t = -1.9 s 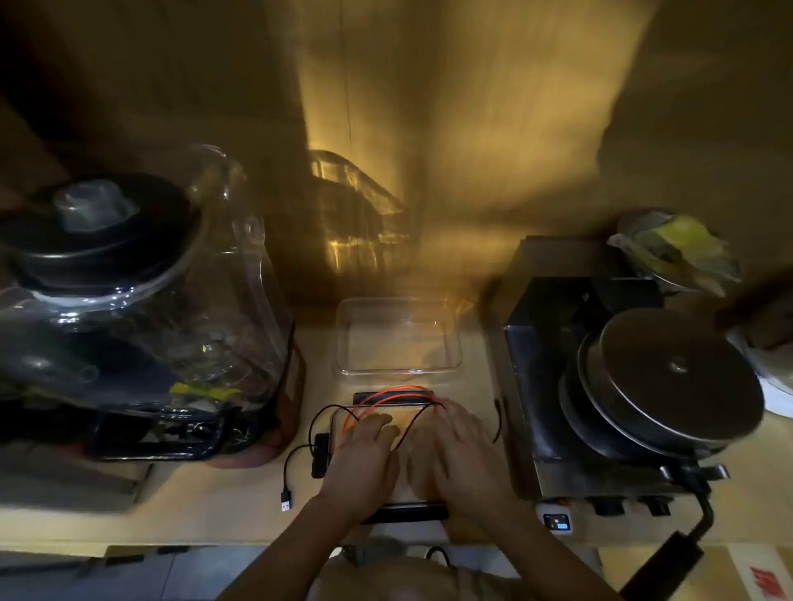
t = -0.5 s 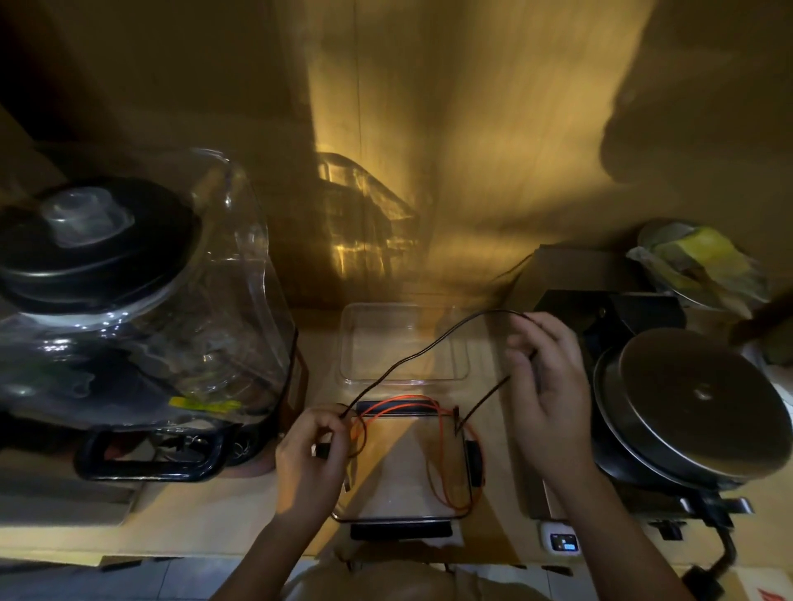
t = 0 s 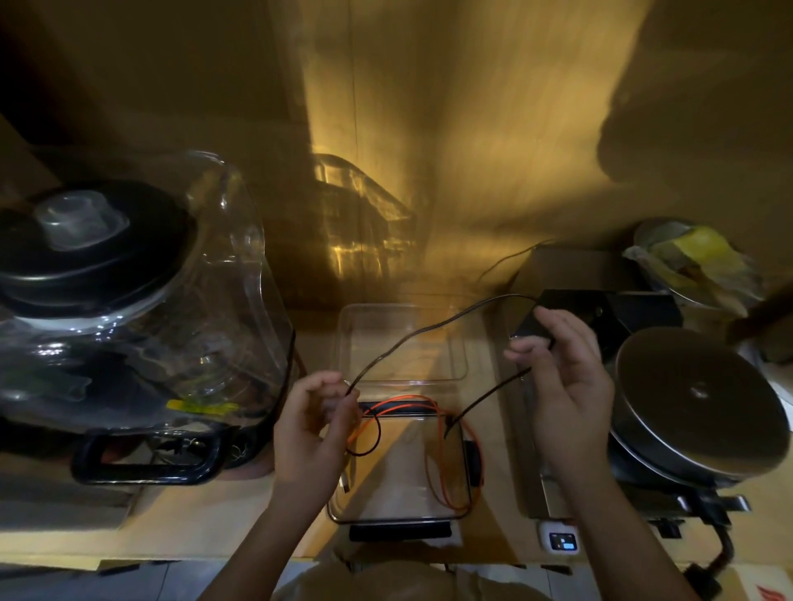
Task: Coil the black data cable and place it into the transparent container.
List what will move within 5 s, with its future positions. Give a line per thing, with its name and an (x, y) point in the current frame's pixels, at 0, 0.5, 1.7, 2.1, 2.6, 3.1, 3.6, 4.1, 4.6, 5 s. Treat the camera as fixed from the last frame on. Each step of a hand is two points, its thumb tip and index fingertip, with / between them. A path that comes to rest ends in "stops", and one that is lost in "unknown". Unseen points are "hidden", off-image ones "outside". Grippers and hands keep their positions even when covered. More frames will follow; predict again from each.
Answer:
black data cable: (444, 323) (486, 336) (448, 353) (456, 346) (432, 349) (424, 348) (399, 427) (409, 435) (456, 403) (443, 382)
left hand: (355, 397)/(345, 378) (316, 416)/(328, 439) (375, 367)/(389, 392) (382, 377)/(394, 416) (338, 351)/(348, 383) (305, 333)/(319, 356) (371, 330)/(391, 308) (417, 378)/(439, 367) (427, 383)/(447, 406) (413, 370)/(384, 403)
right hand: (538, 349)/(533, 315) (640, 313)/(649, 289) (469, 360)/(456, 372) (493, 356)/(478, 361) (479, 364)/(473, 360) (497, 374)/(491, 365) (441, 446)/(431, 441) (447, 427)/(440, 421) (481, 400)/(476, 386) (507, 381)/(493, 369)

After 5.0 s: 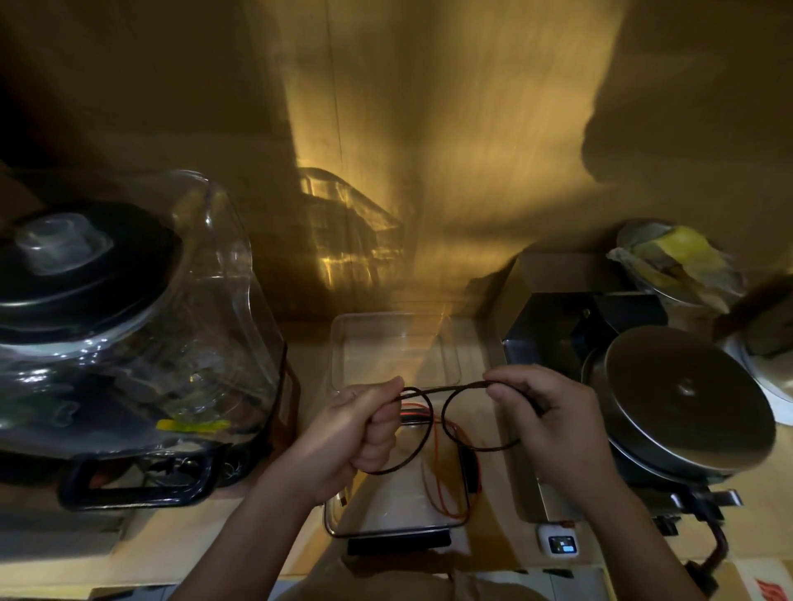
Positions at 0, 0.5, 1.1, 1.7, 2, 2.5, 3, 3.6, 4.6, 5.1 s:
black data cable: (434, 390) (411, 348) (381, 326) (391, 337) (367, 391) (390, 420) (421, 402) (396, 373) (387, 384) (384, 418)
left hand: (404, 380)/(376, 415) (345, 343)/(326, 375) (301, 335)/(299, 363) (301, 330)/(318, 304) (330, 329)/(339, 301) (398, 382)/(414, 358) (403, 388)/(422, 432) (336, 347)/(325, 391) (336, 347)/(373, 342) (388, 379)/(404, 344)
right hand: (497, 387)/(483, 376) (502, 403)/(492, 392) (490, 407)/(483, 422) (501, 409)/(506, 410) (501, 419)/(494, 425) (502, 415)/(489, 417) (523, 362)/(513, 357) (536, 368)/(524, 356) (457, 462)/(440, 454) (421, 499)/(400, 485)

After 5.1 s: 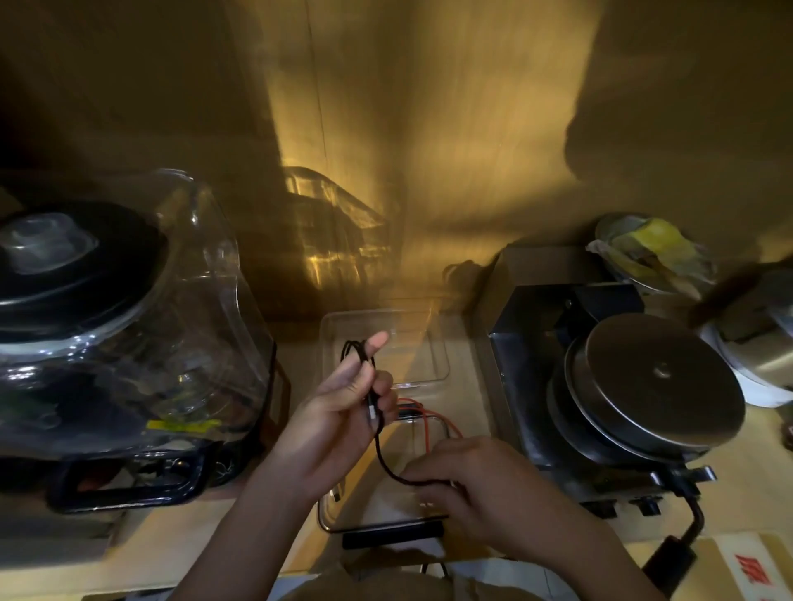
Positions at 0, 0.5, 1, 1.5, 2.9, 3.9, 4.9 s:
black data cable: (374, 409) (415, 433) (421, 447) (407, 446) (415, 398) (374, 346) (372, 342)
left hand: (377, 370)/(392, 336) (425, 420)/(438, 434) (414, 396)/(399, 425) (392, 385)/(398, 411) (379, 389)/(406, 380) (343, 346)/(358, 349) (347, 345)/(357, 344)
right hand: (412, 485)/(391, 473) (434, 428)/(439, 425) (438, 403)/(440, 419) (439, 397)/(420, 427) (467, 365)/(423, 370) (403, 335)/(387, 351) (395, 336)/(395, 333)

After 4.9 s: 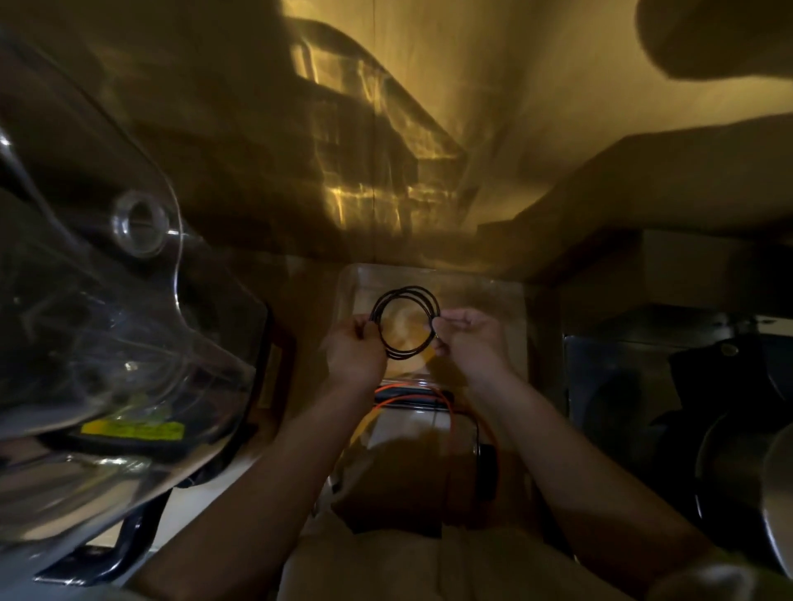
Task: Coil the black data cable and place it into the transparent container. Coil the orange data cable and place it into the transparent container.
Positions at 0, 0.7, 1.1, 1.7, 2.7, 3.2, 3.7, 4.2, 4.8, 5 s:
black data cable: (404, 322) (378, 314) (377, 311) (378, 313) (372, 341) stops
orange data cable: (415, 399) (415, 399) (415, 399) (415, 399) (415, 399) (404, 395) (404, 395) (417, 403) (399, 399) (414, 382)
left hand: (370, 323)/(384, 323) (370, 313)/(378, 312) (366, 311)/(377, 311) (367, 323)/(375, 323) (338, 405)/(350, 412) (347, 472)/(345, 465) (332, 479)/(334, 465) (307, 485)/(321, 471) (181, 568)/(197, 515) outside/(115, 531)
right hand: (437, 321)/(438, 316) (399, 306)/(397, 304) (397, 299)/(396, 298) (413, 306)/(407, 301) (450, 391)/(444, 391) (439, 467)/(433, 464) (451, 488)/(443, 490) (502, 519)/(504, 520) (542, 528)/(530, 517) (585, 529)/(584, 524)

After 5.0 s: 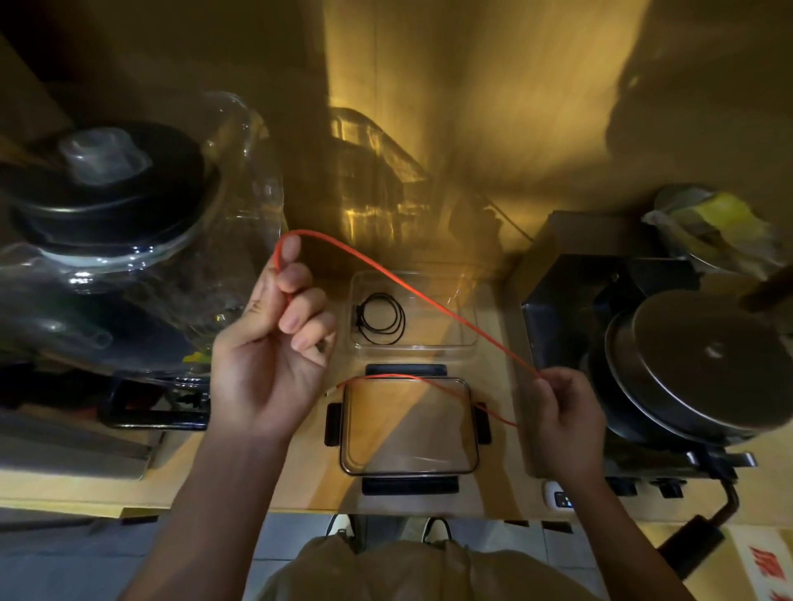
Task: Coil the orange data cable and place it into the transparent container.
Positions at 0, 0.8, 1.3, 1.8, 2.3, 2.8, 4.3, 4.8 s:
orange data cable: (415, 294) (420, 378) (445, 374) (429, 331) (414, 301) (417, 325) (411, 340) (420, 350)
left hand: (298, 278)/(313, 243) (431, 326)/(439, 300) (430, 355)/(433, 374) (354, 302)/(345, 339) (346, 292)/(338, 321) (341, 317)/(320, 346) (438, 348)/(441, 357) (424, 325)/(407, 373)
right hand: (539, 385)/(537, 380) (473, 401)/(471, 408) (486, 376)/(484, 369) (542, 337)/(542, 328) (578, 320)/(573, 330) (633, 301)/(618, 311) (459, 389)/(444, 388) (498, 354)/(493, 348)

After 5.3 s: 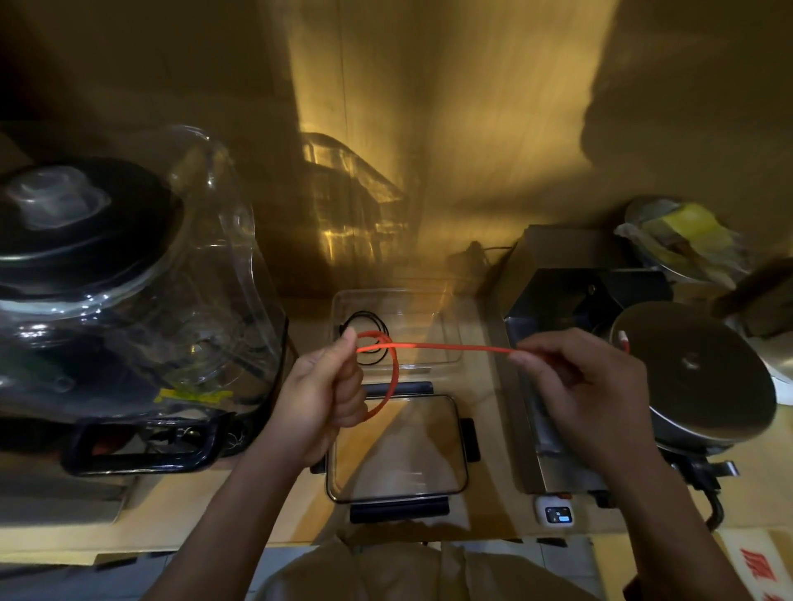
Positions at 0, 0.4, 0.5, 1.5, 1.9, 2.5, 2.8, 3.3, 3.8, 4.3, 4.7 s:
orange data cable: (394, 353) (379, 346) (380, 346) (370, 383) (398, 412) (409, 422) (384, 429) (329, 446) (344, 427) (376, 369) (402, 339)
left hand: (353, 334)/(339, 379) (320, 325)/(302, 369) (325, 330)/(304, 370) (367, 323)/(396, 343) (423, 391)/(424, 419) (406, 382)/(383, 427) (369, 378)/(345, 421) (317, 386)/(306, 427) (314, 386)/(342, 401) (346, 350)/(370, 344) (381, 333)/(390, 317)
right hand: (524, 360)/(514, 349) (546, 339)/(542, 322) (540, 341)/(538, 325) (423, 437)/(410, 431) (433, 431)/(440, 422) (448, 382)/(442, 377) (427, 383)/(414, 405) (376, 389)/(342, 441) (394, 385)/(348, 399) (417, 354)/(389, 350) (432, 341)/(426, 333)

